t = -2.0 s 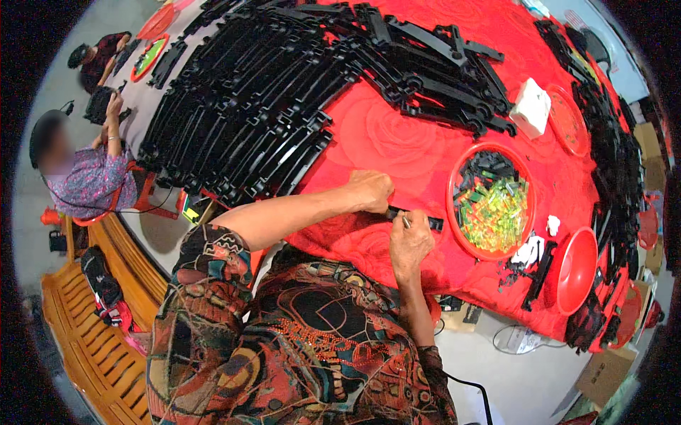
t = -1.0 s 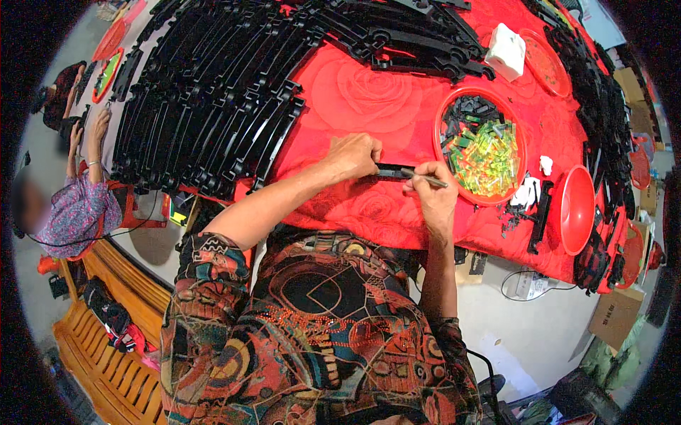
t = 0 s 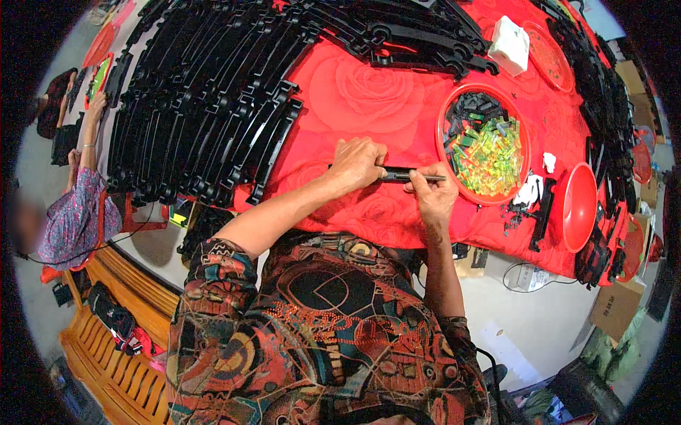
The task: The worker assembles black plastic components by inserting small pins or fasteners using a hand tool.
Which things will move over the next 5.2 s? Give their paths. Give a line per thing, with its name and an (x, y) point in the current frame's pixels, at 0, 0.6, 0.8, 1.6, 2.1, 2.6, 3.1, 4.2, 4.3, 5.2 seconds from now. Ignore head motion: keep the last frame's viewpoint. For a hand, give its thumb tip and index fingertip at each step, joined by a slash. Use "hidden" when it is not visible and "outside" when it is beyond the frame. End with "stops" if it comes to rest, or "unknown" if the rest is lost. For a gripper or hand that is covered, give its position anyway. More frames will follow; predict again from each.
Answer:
thin metal hand tool: (421, 177) (417, 175) (419, 171) (419, 173) (441, 180) (438, 181) (433, 166) (429, 183) (429, 184) (388, 154)
long black plastic bracket: (385, 173) (386, 171) (387, 167) (386, 170) (389, 171) (369, 171) (372, 170) (361, 161) (361, 163) (354, 172)
left hand: (382, 175)/(374, 166) (387, 171)/(373, 161) (386, 170)/(373, 158) (388, 171)/(373, 159) (385, 181)/(381, 163) (356, 175)/(362, 170) (382, 194)/(383, 177) (366, 178)/(371, 166) (362, 178)/(373, 166) (348, 182)/(351, 172)
right hand: (414, 171)/(418, 175) (411, 167)/(417, 173) (414, 164)/(418, 170) (412, 166)/(417, 173) (432, 171)/(434, 177) (433, 180)/(437, 174) (430, 162)/(433, 160) (440, 182)/(442, 179) (434, 181)/(436, 177) (390, 151)/(389, 150)

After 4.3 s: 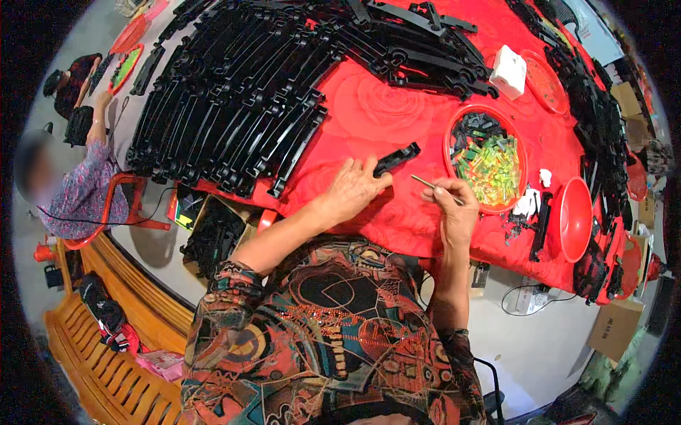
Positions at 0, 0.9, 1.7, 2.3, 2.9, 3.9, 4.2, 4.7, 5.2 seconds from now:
thin metal hand tool: (436, 189) (399, 163) (401, 163) (402, 164) (398, 161) (439, 173) (466, 180) (436, 192) (422, 191)
left hand: (375, 184)/(385, 173) (362, 188)/(365, 178) (361, 189)/(364, 178) (362, 189)/(365, 178) (361, 189)/(362, 181) (348, 175)/(358, 171) (363, 178)/(368, 173) (387, 183)/(385, 180) (373, 184)/(379, 177)
right hand: (440, 186)/(443, 183) (401, 160)/(400, 159) (406, 152)/(403, 156) (405, 153)/(404, 158) (398, 150)/(400, 159) (449, 167)/(444, 170) (476, 179)/(472, 177) (442, 190)/(443, 187) (424, 187)/(423, 189)

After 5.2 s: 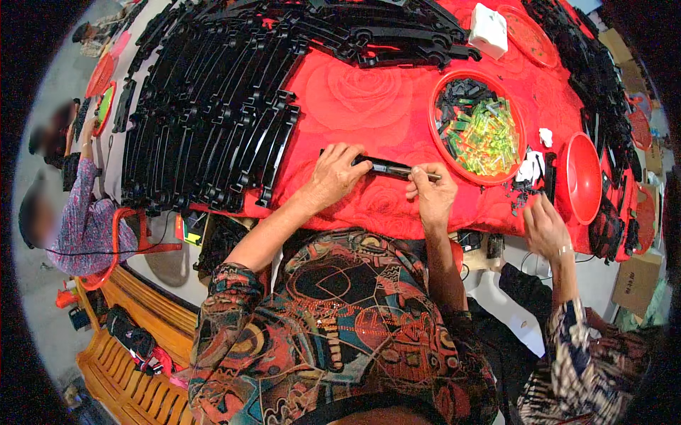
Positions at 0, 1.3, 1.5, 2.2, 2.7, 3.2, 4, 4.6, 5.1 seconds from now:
thin metal hand tool: (415, 172) (411, 173) (412, 167) (411, 168) (431, 171) (412, 171) (433, 170) (416, 182) (421, 185)
long black plastic bracket: (372, 165) (371, 165) (373, 166) (370, 171) (370, 182) (373, 175) (334, 188) (274, 169) (287, 157)
left hand: (363, 172)/(367, 165) (366, 177)/(376, 169) (365, 177)/(375, 168) (368, 171)/(376, 167) (368, 170)/(376, 166) (369, 172)/(376, 168) (353, 177)/(348, 171) (305, 160)/(296, 159) (292, 152)/(281, 149)
right hand: (416, 167)/(416, 169) (411, 164)/(411, 169) (409, 158)/(411, 164) (411, 159)/(413, 166) (432, 160)/(430, 166) (415, 163)/(415, 169) (439, 165)/(437, 168) (419, 175)/(419, 178) (428, 174)/(423, 183)

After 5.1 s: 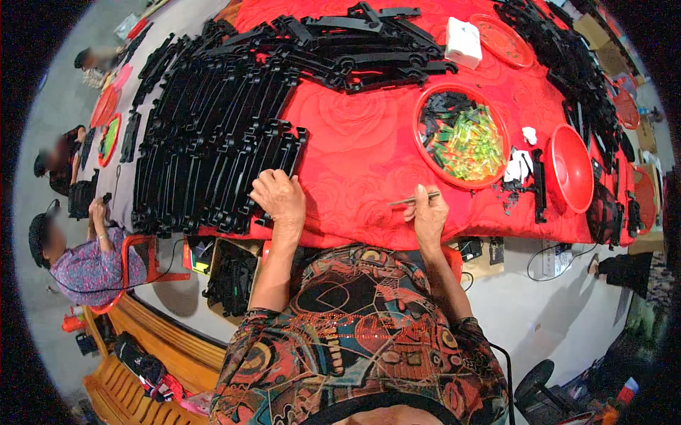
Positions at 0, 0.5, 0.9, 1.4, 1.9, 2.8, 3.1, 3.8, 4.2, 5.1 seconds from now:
thin metal hand tool: (414, 199) (433, 217) (420, 218) (425, 225) (423, 222) (410, 189) hidden hidden hidden hidden
long black plastic bracket: hidden hidden hidden (324, 75) (347, 151) (370, 175) (381, 181) (385, 183) (385, 182) (379, 189)
left hand: (293, 178)/(282, 176) (295, 169)/(285, 167) (336, 123)/(324, 114) (347, 81)/(335, 73) (394, 158)/(381, 153) (350, 186)/(351, 164) (357, 190)/(354, 173) (301, 160)/(307, 149) (363, 193)/(363, 171) (355, 195)/(359, 176)
right hand: (419, 187)/(416, 196) (451, 193)/(434, 199) (439, 191)/(422, 199) (439, 200)/(425, 210) (437, 197)/(424, 208) (408, 187)/(416, 174) (453, 172)/(459, 166) (459, 149)/(466, 145) (459, 152)/(460, 145) (446, 155)/(448, 148)

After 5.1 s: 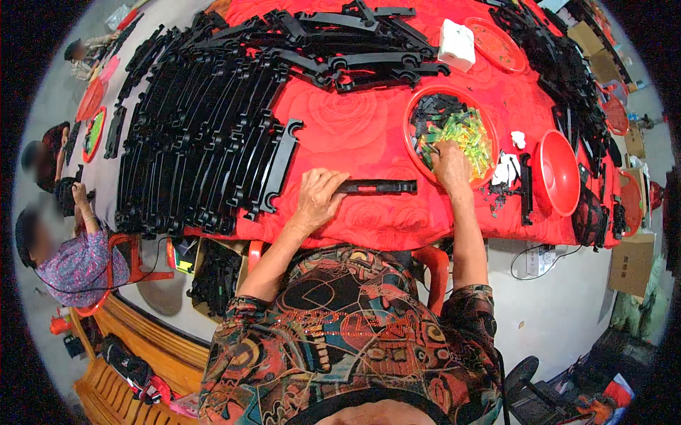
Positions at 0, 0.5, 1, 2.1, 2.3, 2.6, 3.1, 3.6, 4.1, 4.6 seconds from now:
left hand: (342, 193)/(346, 175) (349, 197)/(347, 178) (355, 199)/(355, 186) (353, 190)/(360, 184) (350, 191)/(357, 187) (352, 190)/(357, 187) (354, 190)/(362, 187) (352, 191)/(357, 188) (352, 191)/(356, 186) (357, 185)/(355, 190)
right hand: (434, 154)/(436, 148) (415, 169)/(420, 165) (381, 188)/(382, 183) (376, 199)/(376, 189) (397, 183)/(395, 171) (441, 124)/(444, 113) (448, 110)/(452, 106) (477, 113)/(479, 120) (435, 120)/(441, 119) (375, 191)/(377, 185)

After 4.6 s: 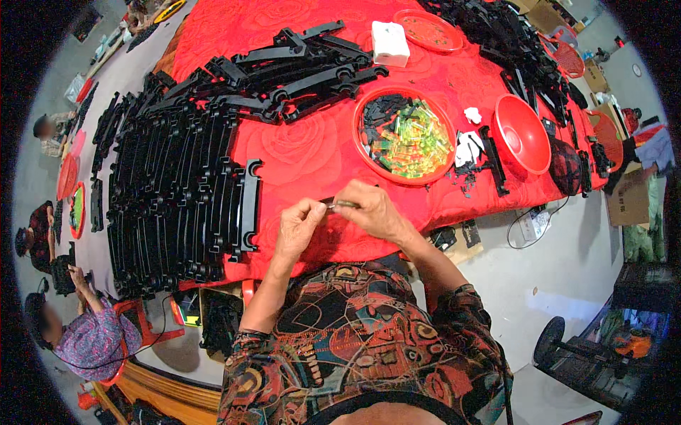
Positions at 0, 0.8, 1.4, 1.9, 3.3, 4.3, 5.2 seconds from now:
thin metal hand tool: (344, 205) (369, 209) (364, 195) (358, 193) (354, 197) (378, 191) (374, 194)
long black plastic bracket: (328, 201) (328, 201) (318, 209) (317, 210) (340, 203) stops
small black strip: (329, 207) (345, 219) (326, 208) (326, 208) (343, 202) (352, 200) (351, 199)
left hand: (322, 207)/(323, 212) (334, 226)/(330, 227) (313, 222)/(306, 206) (311, 221)/(305, 206) (335, 208)/(320, 201) (341, 205)/(337, 200) (344, 203)/(336, 198)
right hand: (340, 207)/(340, 201) (354, 215)/(358, 215) (349, 200)/(356, 203) (346, 200)/(356, 202) (350, 198)/(357, 199) (371, 191)/(378, 184) (367, 192)/(376, 192)

